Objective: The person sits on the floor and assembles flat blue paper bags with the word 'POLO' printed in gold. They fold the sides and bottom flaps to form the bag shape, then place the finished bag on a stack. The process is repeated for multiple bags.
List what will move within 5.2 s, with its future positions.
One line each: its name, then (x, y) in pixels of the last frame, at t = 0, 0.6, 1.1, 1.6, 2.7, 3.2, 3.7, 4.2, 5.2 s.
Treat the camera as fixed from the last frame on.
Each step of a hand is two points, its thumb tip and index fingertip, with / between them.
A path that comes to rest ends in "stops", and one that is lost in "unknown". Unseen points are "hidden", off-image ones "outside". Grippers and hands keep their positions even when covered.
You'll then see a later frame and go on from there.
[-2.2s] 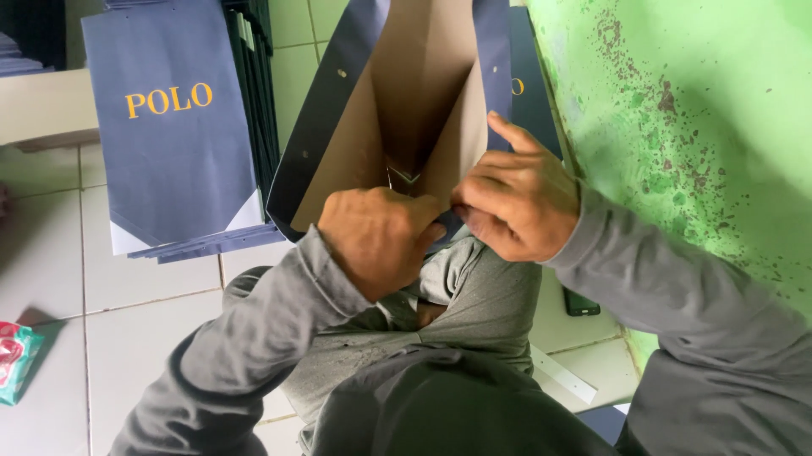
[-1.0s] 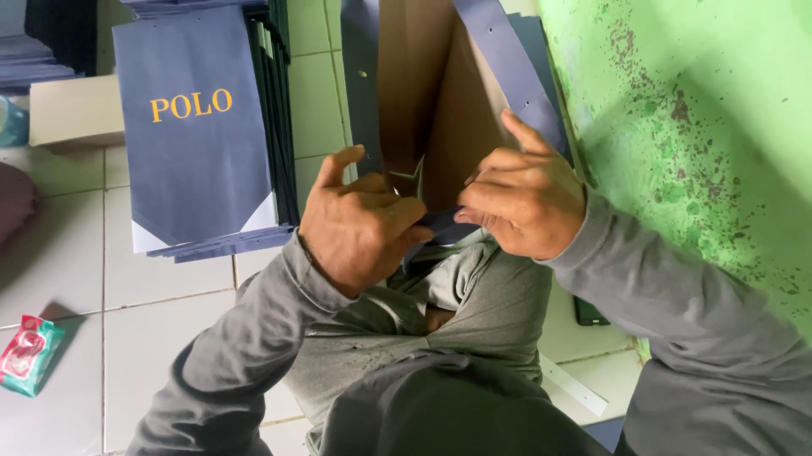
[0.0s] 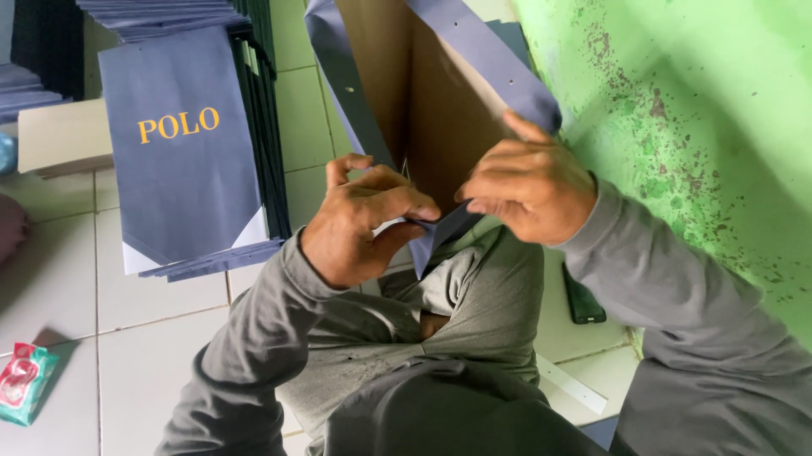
blue POLO paper bag: (425, 127) (425, 129) (409, 131) (411, 163) (381, 144) (384, 146) (384, 140) stops
left hand: (417, 227)/(430, 218) (408, 238)/(409, 226) (424, 237)/(417, 221) (318, 248)/(360, 244) (360, 257)/(326, 195) (388, 249)/(382, 223) (370, 227)/(361, 202) (386, 222)/(374, 226) (369, 225)/(339, 221)
right hand: (466, 210)/(469, 199) (497, 210)/(501, 191) (419, 238)/(442, 230) (428, 57)/(432, 60) (498, 115)/(487, 80) (511, 128)/(486, 148) (471, 219)/(463, 190) (451, 212)/(461, 201) (470, 189)/(491, 178)

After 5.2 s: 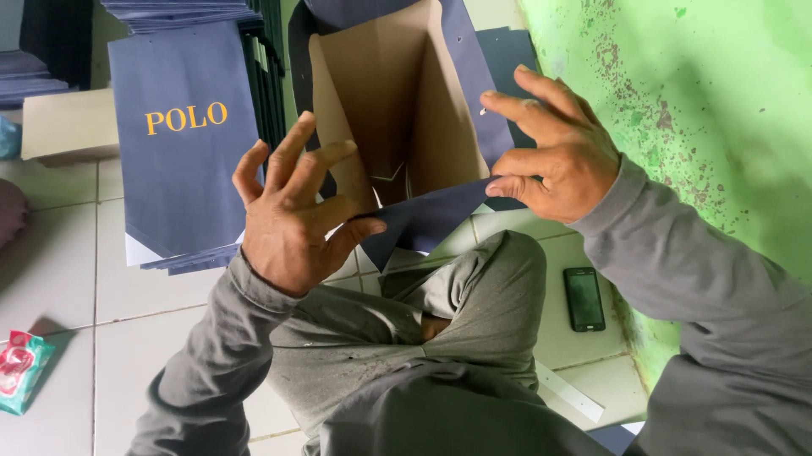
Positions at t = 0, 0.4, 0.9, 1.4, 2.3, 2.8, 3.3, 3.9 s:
blue POLO paper bag: (400, 133) (403, 127) (433, 104) (438, 100) (425, 190) (446, 190) (440, 188) (427, 190)
left hand: (386, 220)/(355, 215) (369, 220)/(340, 183) (403, 210)/(393, 168) (399, 217)/(397, 189) (291, 189)/(294, 182) (366, 200)/(362, 173) (357, 196)/(357, 186) (344, 176)/(347, 169)
right hand: (484, 189)/(506, 178) (500, 174)/(493, 176) (435, 194)/(432, 200) (390, 196)/(377, 171) (473, 84)/(480, 31) (503, 174)/(515, 174) (517, 172)/(533, 155) (485, 140)/(500, 82)

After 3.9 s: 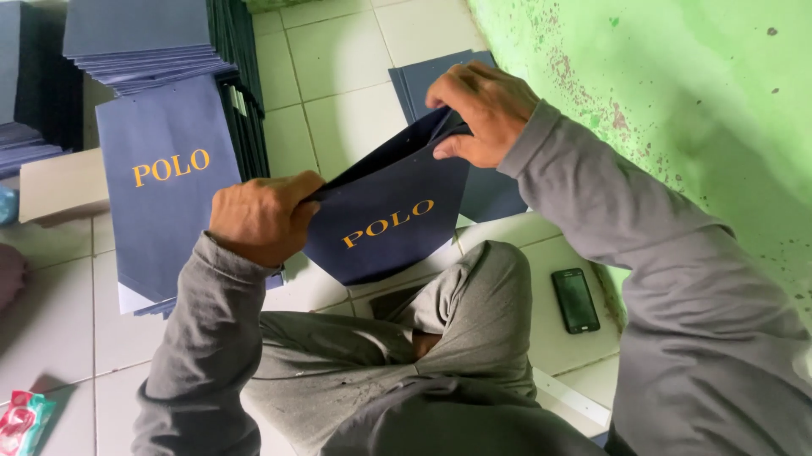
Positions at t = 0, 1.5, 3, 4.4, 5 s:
blue POLO paper bag: (387, 209) (389, 212) (400, 228) (353, 254) (360, 232)
left hand: (307, 204)/(310, 197) (397, 183)/(379, 167) (390, 231)/(384, 232) (346, 255)/(333, 252) (373, 185)/(357, 196)
right hand: (437, 156)/(440, 103) (438, 156)/(455, 134) (418, 239)/(436, 214) (397, 233)/(376, 219) (405, 171)/(401, 158)

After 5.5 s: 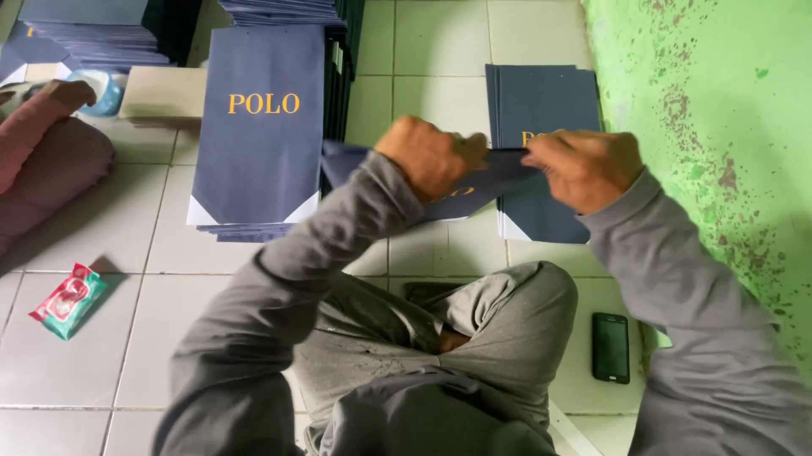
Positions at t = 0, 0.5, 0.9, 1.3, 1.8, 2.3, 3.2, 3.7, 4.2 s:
blue POLO paper bag: (444, 187) (445, 177) (447, 165) (448, 157) (434, 160) (422, 199) (266, 108) (266, 127) (267, 121)
left hand: (457, 166)/(455, 172) (376, 137)/(359, 142) (372, 143)/(372, 129) (392, 179)/(378, 182) (375, 213)/(371, 223) (383, 254)/(368, 251) (205, 156)/(190, 130) (217, 186)/(203, 171) (230, 172)/(218, 160)
right hand: (527, 153)/(532, 157) (547, 127)/(564, 122) (543, 129)/(574, 141) (508, 180)/(515, 176) (479, 214)/(489, 225) (464, 245)/(468, 238) (334, 151)/(341, 142) (323, 186)/(335, 167) (352, 228)/(359, 209)

